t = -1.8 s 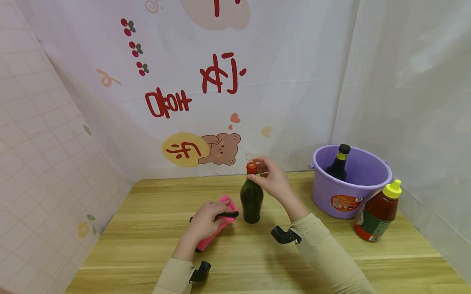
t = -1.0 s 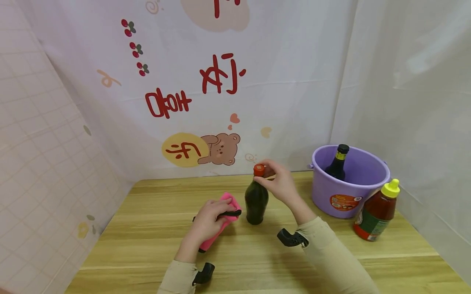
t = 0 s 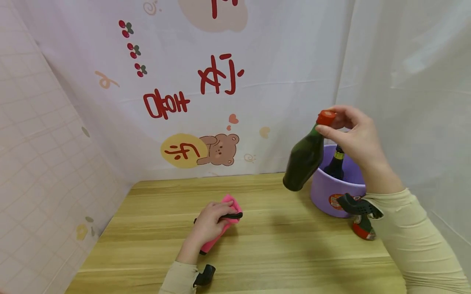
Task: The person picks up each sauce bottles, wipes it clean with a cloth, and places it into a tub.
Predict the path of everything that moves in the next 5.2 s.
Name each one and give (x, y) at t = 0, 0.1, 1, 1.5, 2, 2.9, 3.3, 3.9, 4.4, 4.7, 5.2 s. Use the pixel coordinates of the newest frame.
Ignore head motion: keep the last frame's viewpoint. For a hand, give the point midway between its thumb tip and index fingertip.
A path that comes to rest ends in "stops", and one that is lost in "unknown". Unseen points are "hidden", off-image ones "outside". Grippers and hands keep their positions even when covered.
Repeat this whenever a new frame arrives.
dark green bottle with red cap: (306, 155) (317, 147) (368, 149) (370, 165) (365, 172) (363, 174) stops
red sauce bottle with yellow cap: (366, 224) (366, 224) (366, 224) (366, 224) (366, 224) (366, 224) (366, 224) (366, 224) (366, 224) (375, 211) (375, 210)
pink cloth with black trim: (227, 220) (227, 220) (230, 223) (231, 223) (231, 224) (232, 225) (232, 225) (233, 225) (236, 223) stops
left hand: (236, 219) (237, 219) (239, 222) (240, 223) (240, 224) (240, 225) (240, 225) (242, 224) (245, 223) stops
right hand: (322, 121) (335, 112) (388, 115) (385, 138) (376, 154) (376, 155) (380, 158) (385, 162) (393, 175) (391, 188) (390, 191)

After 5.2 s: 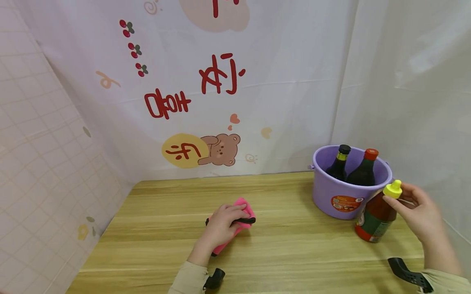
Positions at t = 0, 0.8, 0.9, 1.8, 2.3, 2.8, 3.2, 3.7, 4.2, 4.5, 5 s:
red sauce bottle with yellow cap: (378, 213) (362, 216) (354, 215) (280, 208) (262, 207) (257, 207) stops
pink cloth with black trim: (238, 224) (240, 223) (240, 222) (236, 221) (229, 217) (227, 216) (226, 215) (234, 207) (235, 199) (237, 201) (236, 209)
left hand: (247, 223) (249, 222) (249, 222) (245, 220) (239, 217) (236, 215) (236, 213) (243, 204) (246, 197) (248, 200) (245, 208)
right hand: (394, 193) (374, 194) (367, 193) (286, 185) (264, 185) (256, 185) stops

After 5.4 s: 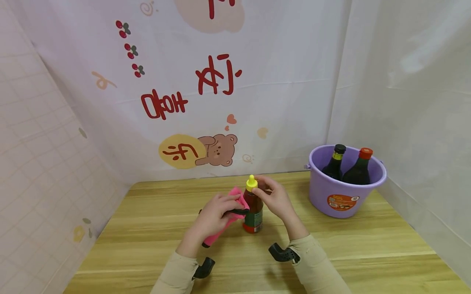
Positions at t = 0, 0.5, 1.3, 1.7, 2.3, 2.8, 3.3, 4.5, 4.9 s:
pink cloth with black trim: (231, 215) (231, 224) (230, 230) (225, 225) (230, 201) (234, 203) (232, 212) (230, 229) (230, 230)
left hand: (241, 214) (242, 224) (242, 233) (237, 225) (239, 200) (243, 202) (242, 211) (242, 232) (241, 232)

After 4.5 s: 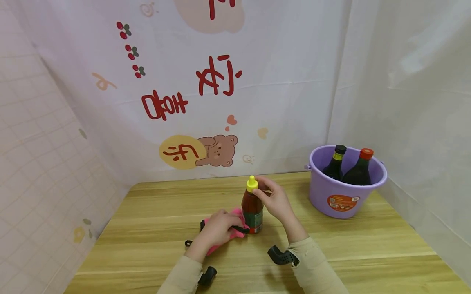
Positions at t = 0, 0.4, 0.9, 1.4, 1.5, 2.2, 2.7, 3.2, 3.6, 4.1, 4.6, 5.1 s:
pink cloth with black trim: (230, 229) (230, 231) (226, 229) (219, 221) (218, 220) (223, 203) (231, 199) (230, 206) (228, 214) (228, 224) stops
left hand: (242, 233) (242, 233) (235, 228) (228, 220) (228, 218) (233, 201) (241, 196) (240, 204) (238, 212) (238, 223) (239, 227) (235, 223)

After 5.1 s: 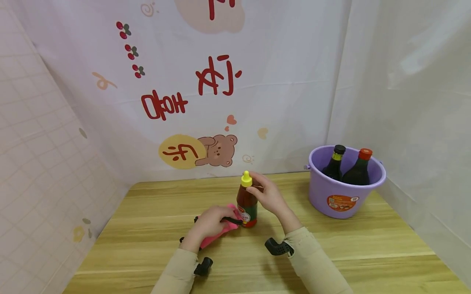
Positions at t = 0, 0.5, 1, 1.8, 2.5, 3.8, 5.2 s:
pink cloth with black trim: (224, 225) (224, 198) (230, 198) (229, 205) (227, 216) (226, 226) (221, 202)
left hand: (234, 223) (234, 196) (239, 195) (240, 203) (236, 215) (233, 224) (231, 200)

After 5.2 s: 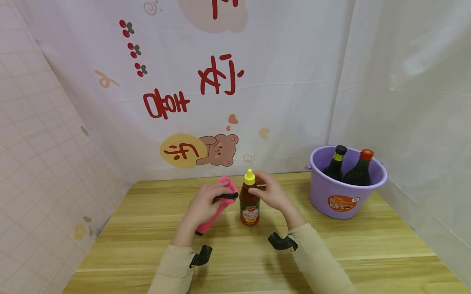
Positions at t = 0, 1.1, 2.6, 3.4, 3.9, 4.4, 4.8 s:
pink cloth with black trim: (222, 201) (232, 202) (229, 225) (223, 205) (232, 197) (233, 201) (231, 207)
left hand: (232, 199) (240, 199) (242, 225) (233, 202) (240, 194) (242, 198) (240, 204)

